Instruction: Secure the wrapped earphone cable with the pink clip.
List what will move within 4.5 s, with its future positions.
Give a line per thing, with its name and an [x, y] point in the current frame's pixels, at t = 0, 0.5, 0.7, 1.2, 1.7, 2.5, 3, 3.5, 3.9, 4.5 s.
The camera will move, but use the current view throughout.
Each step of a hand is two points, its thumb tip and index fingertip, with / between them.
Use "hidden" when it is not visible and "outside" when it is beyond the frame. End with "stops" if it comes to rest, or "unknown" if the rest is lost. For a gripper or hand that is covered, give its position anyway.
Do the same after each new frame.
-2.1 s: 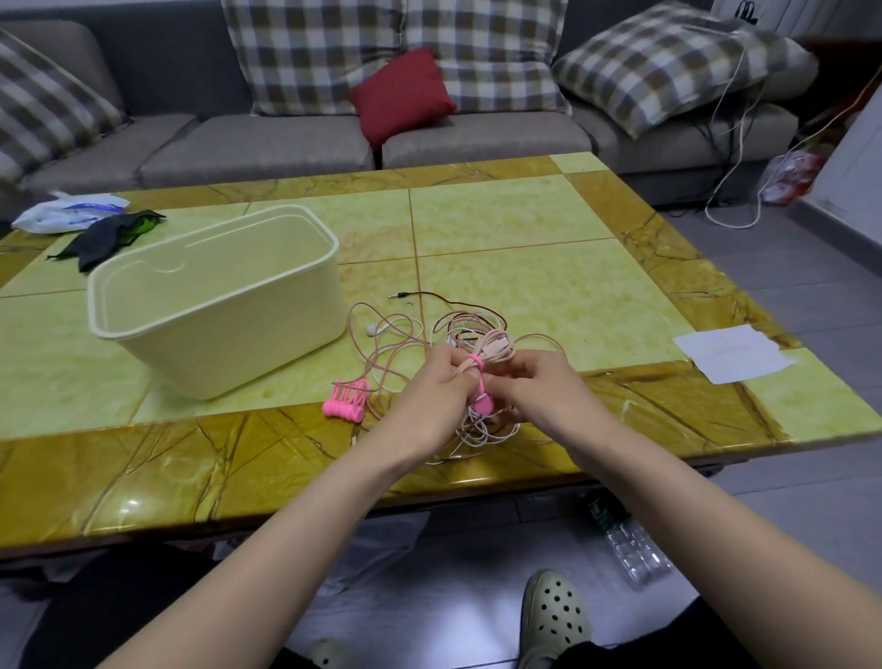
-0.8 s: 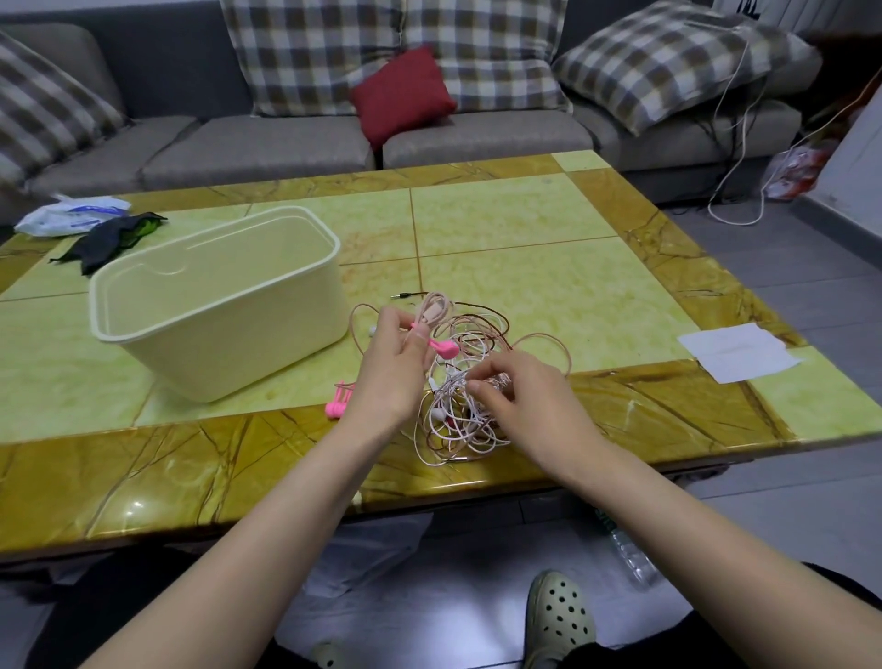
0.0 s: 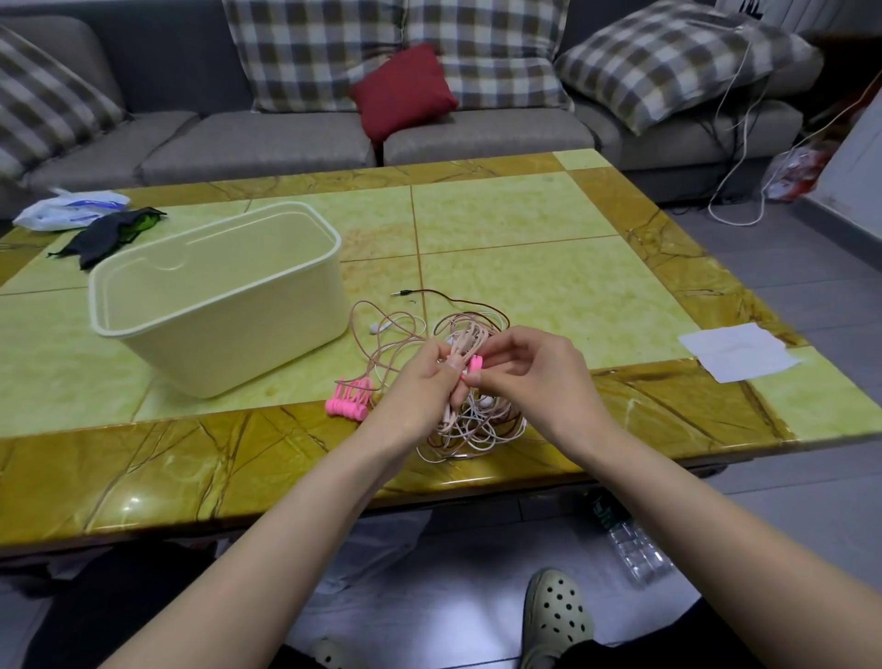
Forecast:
coiled pale pink earphone cable: [463, 348] [461, 368] [456, 352] [481, 345] [464, 355] [465, 398] [481, 401] [484, 402] [485, 389] [475, 355]
pink cable clip: [475, 364] [470, 378] [465, 374] [488, 356] [472, 386] [460, 382] [472, 374] [475, 372] [492, 384] [463, 348]
left hand: [459, 349]/[468, 368] [471, 365]/[471, 388] [460, 346]/[466, 372] [480, 346]/[504, 354] [464, 354]/[478, 373] [460, 380]/[490, 389] [463, 400]/[485, 420] [478, 386]/[484, 417] [474, 361]/[492, 364] [459, 340]/[467, 361]
right hand: [462, 382]/[474, 361] [470, 391]/[479, 378] [470, 381]/[494, 388] [477, 373]/[470, 380] [462, 387]/[456, 386] [458, 380]/[441, 369] [449, 380]/[473, 368] [458, 367]/[474, 368] [462, 344]/[479, 349] [454, 368]/[471, 361]

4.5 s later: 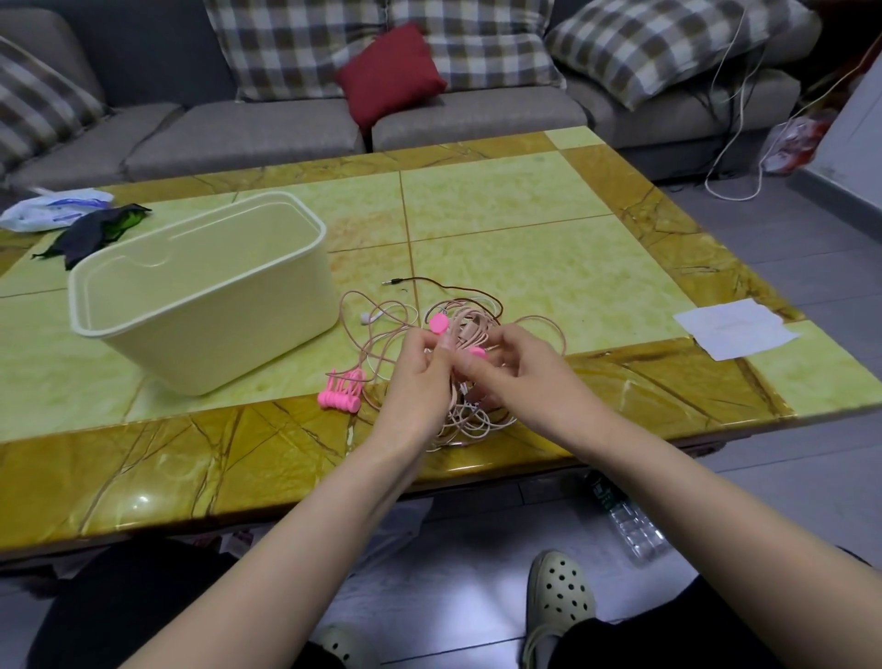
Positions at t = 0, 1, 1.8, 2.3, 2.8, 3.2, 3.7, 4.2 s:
coiled pale pink earphone cable: [464, 342] [487, 379] [455, 375] [455, 393] [473, 399] [476, 404] [450, 386] [403, 313]
pink cable clip: [452, 335] [468, 357] [457, 374] [439, 383] [457, 389] [476, 396] [448, 373] [412, 299]
left hand: [448, 327]/[456, 348] [471, 358]/[479, 385] [466, 375]/[456, 359] [452, 380]/[448, 384] [489, 396]/[468, 388] [494, 410]/[476, 410] [470, 387]/[455, 386] [343, 293]/[335, 274]
right hand: [443, 356]/[460, 349] [479, 376]/[464, 383] [462, 385]/[458, 360] [468, 384]/[472, 356] [472, 410]/[462, 396] [479, 414]/[482, 407] [456, 401]/[450, 356] [412, 303]/[413, 301]

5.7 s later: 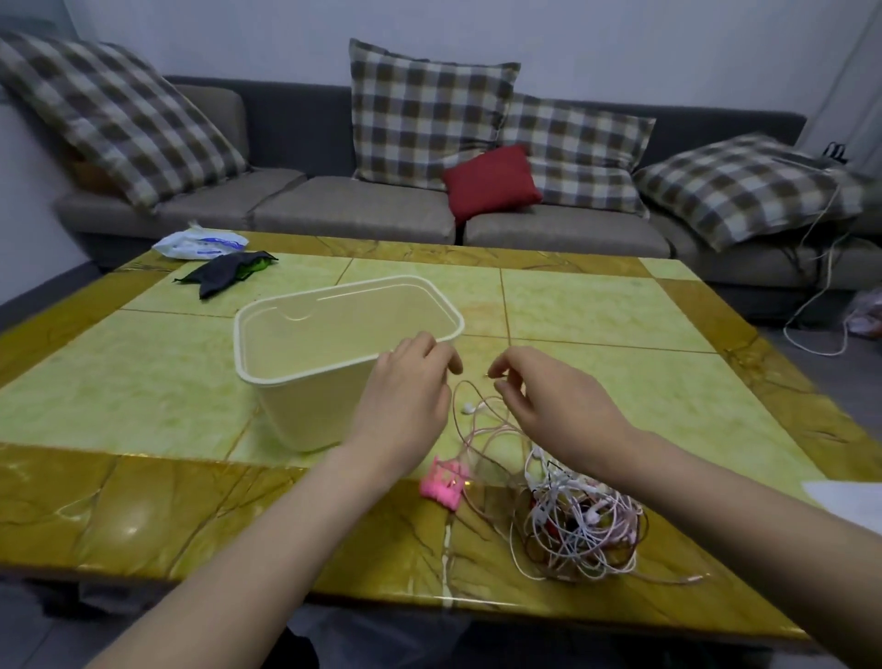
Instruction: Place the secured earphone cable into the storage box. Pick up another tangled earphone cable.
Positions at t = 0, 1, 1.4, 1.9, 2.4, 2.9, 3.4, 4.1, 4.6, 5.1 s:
white earphone cable: [576, 513] [608, 503] [601, 504] [593, 487] [602, 492] [578, 456] [594, 467] [577, 471] [597, 460] [571, 463]
tangled bunch of earphone cables: [576, 513] [608, 499] [606, 503] [610, 503] [612, 518] [583, 492] [606, 507] [588, 503] [599, 507] [588, 524]
left hand: [444, 367]/[460, 360] [586, 498]/[578, 497] [586, 496]/[580, 502] [531, 454]/[546, 445] [575, 462]/[585, 465] [554, 404]/[570, 410] [623, 412]/[640, 445] [567, 409]/[574, 375] [614, 447]/[622, 462] [595, 395]/[611, 400]
right hand: [492, 371]/[486, 361] [640, 475]/[613, 442] [621, 498]/[609, 470] [625, 416]/[627, 428] [636, 389]/[633, 397] [646, 418]/[639, 437] [623, 348]/[593, 373] [594, 414]/[591, 425] [606, 394]/[607, 411] [582, 454]/[575, 458]

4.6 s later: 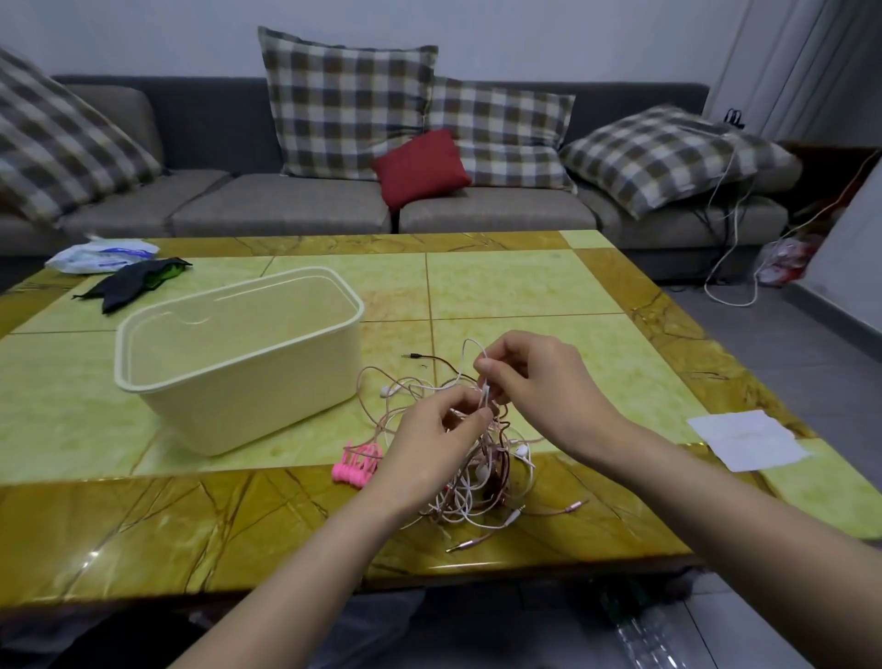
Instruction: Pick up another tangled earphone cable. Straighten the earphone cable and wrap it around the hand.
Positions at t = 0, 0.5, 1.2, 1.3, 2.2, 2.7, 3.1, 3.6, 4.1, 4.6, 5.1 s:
white earphone cable: [478, 421] [454, 426] [455, 383] [454, 407] [498, 400] [496, 365] [491, 368] [503, 345] [484, 401] stops
tangled bunch of earphone cables: [471, 462] [459, 479] [489, 421] [481, 446] [496, 445] [482, 425] [486, 432] [484, 431] [471, 432] [479, 440] [479, 433]
left hand: [491, 406]/[498, 419] [465, 359]/[478, 362] [417, 326]/[429, 335] [424, 343]/[435, 352] [510, 433]/[492, 412] [465, 439]/[456, 449] [451, 413]/[471, 376] [471, 420]/[471, 423] [455, 403]/[458, 412] [485, 412]/[479, 402] [468, 442]/[470, 444]
right hand: [479, 358]/[479, 373] [464, 417]/[457, 421] [511, 366]/[509, 373] [515, 419]/[506, 425] [476, 356]/[491, 388] [530, 262]/[527, 288] [504, 306]/[503, 329] [545, 257]/[534, 281] [539, 389]/[552, 424] [486, 391]/[483, 405] [528, 355]/[520, 369]

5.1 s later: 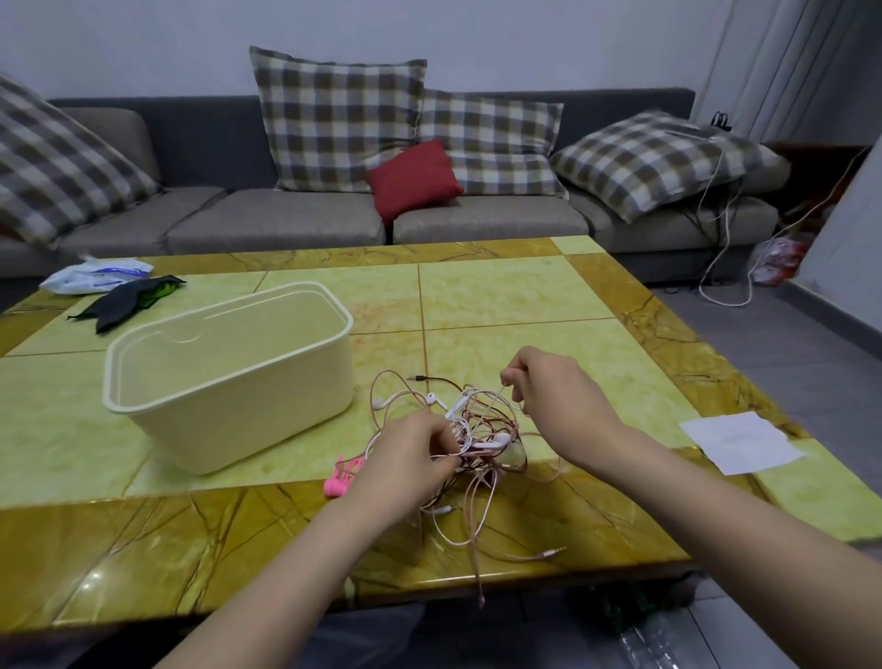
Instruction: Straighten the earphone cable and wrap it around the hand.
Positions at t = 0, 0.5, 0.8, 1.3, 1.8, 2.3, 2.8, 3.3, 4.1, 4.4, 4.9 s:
white earphone cable: [475, 414] [468, 427] [452, 444] [427, 455] [443, 451] [478, 427] [499, 443] [493, 447] [541, 388] [531, 413] [516, 397]
tangled bunch of earphone cables: [469, 444] [464, 450] [448, 465] [430, 476] [441, 478] [443, 461] [451, 457] [458, 469] [466, 469] [470, 474] [467, 481]
left hand: [457, 454]/[458, 455] [436, 449]/[434, 448] [435, 456]/[438, 452] [407, 448]/[413, 448] [427, 468]/[431, 470] [393, 435]/[406, 435] [420, 449]/[422, 450] [456, 434]/[438, 455] [472, 427]/[469, 443] [482, 360]/[496, 369] [520, 389]/[529, 406]
right hand: [515, 364]/[507, 379] [499, 402]/[485, 394] [449, 424]/[433, 417] [437, 446]/[430, 451] [452, 421]/[448, 436] [503, 366]/[497, 377] [538, 412]/[530, 419] [507, 459]/[507, 448] [595, 346]/[581, 364] [596, 384]/[579, 354] [519, 370]/[520, 375]

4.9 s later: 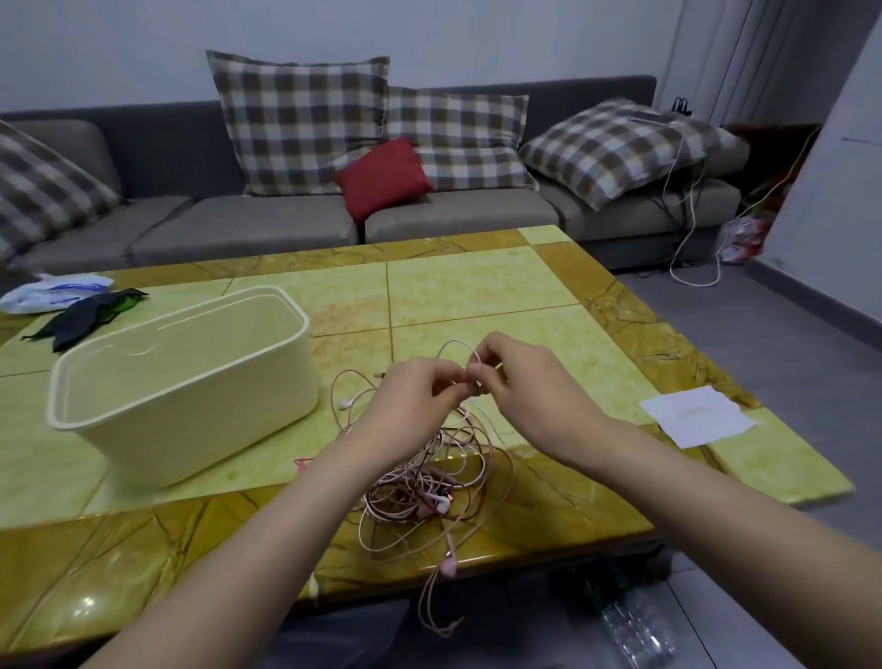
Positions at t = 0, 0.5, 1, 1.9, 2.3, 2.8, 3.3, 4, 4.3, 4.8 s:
white earphone cable: [466, 386] [487, 398] [470, 384] [458, 363] [467, 391] [479, 406] [470, 422] [500, 445] [506, 437] [530, 474]
left hand: [471, 378]/[480, 394] [433, 405]/[444, 424] [467, 339]/[478, 355] [450, 346]/[461, 361] [458, 385]/[461, 397] [437, 392]/[445, 407] [455, 403]/[454, 397] [453, 431]/[454, 390] [461, 429]/[474, 432] [451, 461]/[456, 473]
right hand: [466, 359]/[468, 364] [554, 346]/[560, 362] [470, 347]/[467, 355] [481, 358]/[461, 312] [482, 356]/[478, 370] [536, 375]/[522, 371] [457, 393]/[449, 401] [486, 398]/[481, 411] [515, 419]/[510, 424] [548, 470]/[548, 472]

